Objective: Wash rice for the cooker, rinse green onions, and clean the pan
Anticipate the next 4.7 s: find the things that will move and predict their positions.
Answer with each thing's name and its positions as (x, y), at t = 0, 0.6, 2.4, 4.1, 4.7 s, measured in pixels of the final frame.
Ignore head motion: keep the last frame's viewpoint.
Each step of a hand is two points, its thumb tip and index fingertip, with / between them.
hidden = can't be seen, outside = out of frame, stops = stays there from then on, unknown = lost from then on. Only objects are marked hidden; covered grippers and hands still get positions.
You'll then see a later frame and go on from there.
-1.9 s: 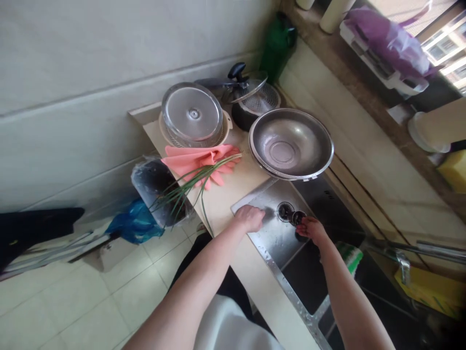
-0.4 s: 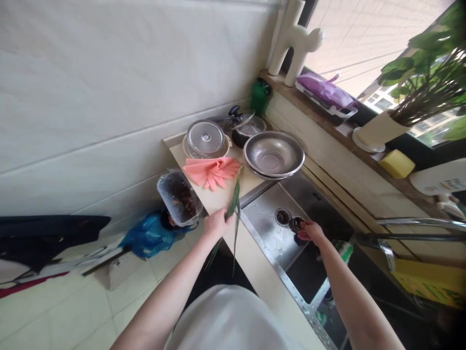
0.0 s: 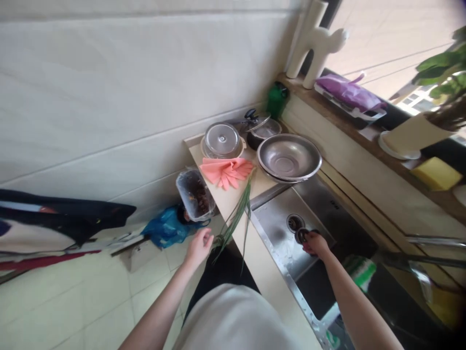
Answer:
metal sink strainer basket: (302, 236) (305, 227) hidden (194, 204) hidden

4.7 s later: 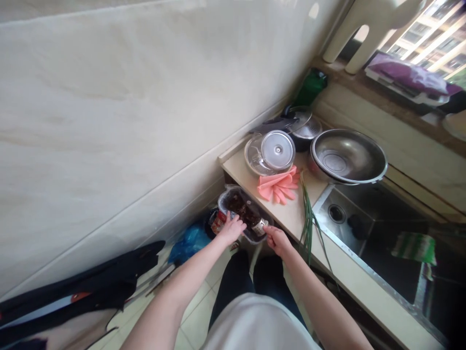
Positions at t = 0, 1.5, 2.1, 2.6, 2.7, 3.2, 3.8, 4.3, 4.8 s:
metal sink strainer basket: hidden (261, 221) (258, 223) (257, 222) (257, 223) (255, 226) (251, 228) (262, 232) (278, 228)
left hand: (244, 233)/(244, 232) (244, 234)/(244, 231) (243, 234)/(243, 227) (246, 235)/(242, 220) (249, 233)/(246, 221) (261, 228)/(259, 233) (245, 212)/(242, 212) (239, 219)/(238, 217) (246, 230)/(240, 230)

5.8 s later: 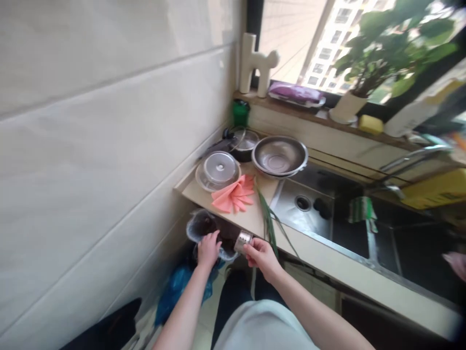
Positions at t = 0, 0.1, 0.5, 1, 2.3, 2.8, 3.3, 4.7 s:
metal sink strainer basket: (243, 241) (273, 227) (312, 208) (302, 202) stops
metal sink strainer basket: hidden hidden (364, 241) (364, 241) hidden (268, 232) (231, 246) (233, 246)
left hand: (216, 240)/(218, 233) (219, 238)/(220, 232) (230, 239)/(226, 232) (295, 234)/(287, 227) (327, 230)/(326, 228) (235, 263)/(232, 256) (229, 252)/(227, 249) (232, 252)/(230, 250)
right hand: (241, 242)/(249, 250) (279, 232)/(283, 240) (320, 212)/(317, 213) (330, 199)/(325, 198) unknown

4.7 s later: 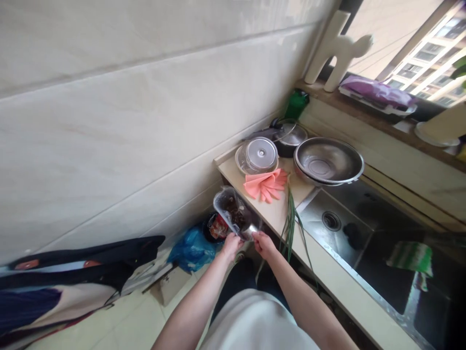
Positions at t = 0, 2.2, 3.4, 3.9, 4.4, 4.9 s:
bunch of green onions: (291, 216) (326, 245) (395, 243) (396, 231) (387, 217) (386, 229)
metal sink strainer basket: (250, 231) (411, 295) hidden hidden (409, 298) (409, 298)
small plastic-lined waste bin: (234, 211) (309, 223) stops
left hand: (246, 236)/(245, 234) (341, 233)/(322, 230) (424, 223)/(412, 221) (428, 213)/(416, 214) (414, 201)/(401, 202) (415, 201)/(403, 202)
right hand: (250, 228)/(256, 235) (410, 305)/(403, 299) (415, 217)/(404, 214) (416, 226)/(398, 220) (398, 228)/(385, 228) (397, 250)/(379, 249)

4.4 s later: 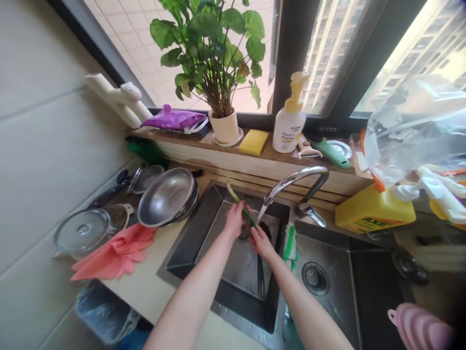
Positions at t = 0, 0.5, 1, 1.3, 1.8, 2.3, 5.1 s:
bunch of green onions: (249, 218) (254, 230) (249, 243) (256, 246) (237, 238) (229, 215) outside
left hand: (243, 200)/(243, 203) (249, 197)/(248, 200) (262, 220)/(263, 227) (269, 210)/(267, 214) (251, 228)/(246, 226) (231, 226)/(229, 224) outside
right hand: (252, 228)/(250, 231) (258, 252)/(255, 255) (255, 204)/(250, 206) (284, 220)/(282, 211) (307, 242)/(311, 227) (389, 324)/(379, 311) outside

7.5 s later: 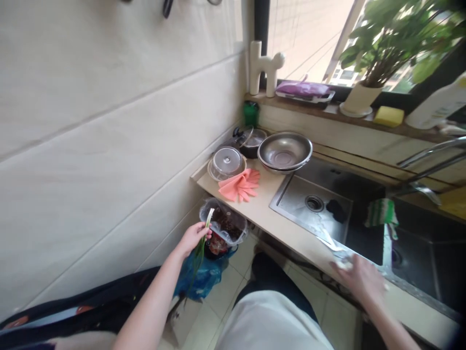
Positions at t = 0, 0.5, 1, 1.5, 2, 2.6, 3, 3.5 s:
bunch of green onions: (202, 238) (211, 248) (218, 241) (218, 230) (212, 230) (196, 232) (193, 233) (198, 230)
white-handled kitchen scissors: (340, 253) (389, 299) hidden hidden hidden hidden hidden hidden
left hand: (215, 228)/(214, 226) (223, 233)/(221, 228) (227, 234)/(230, 237) (226, 231)/(225, 234) (217, 232)/(217, 236) (205, 230)/(204, 230) (204, 223)/(203, 220) (209, 224)/(208, 222)

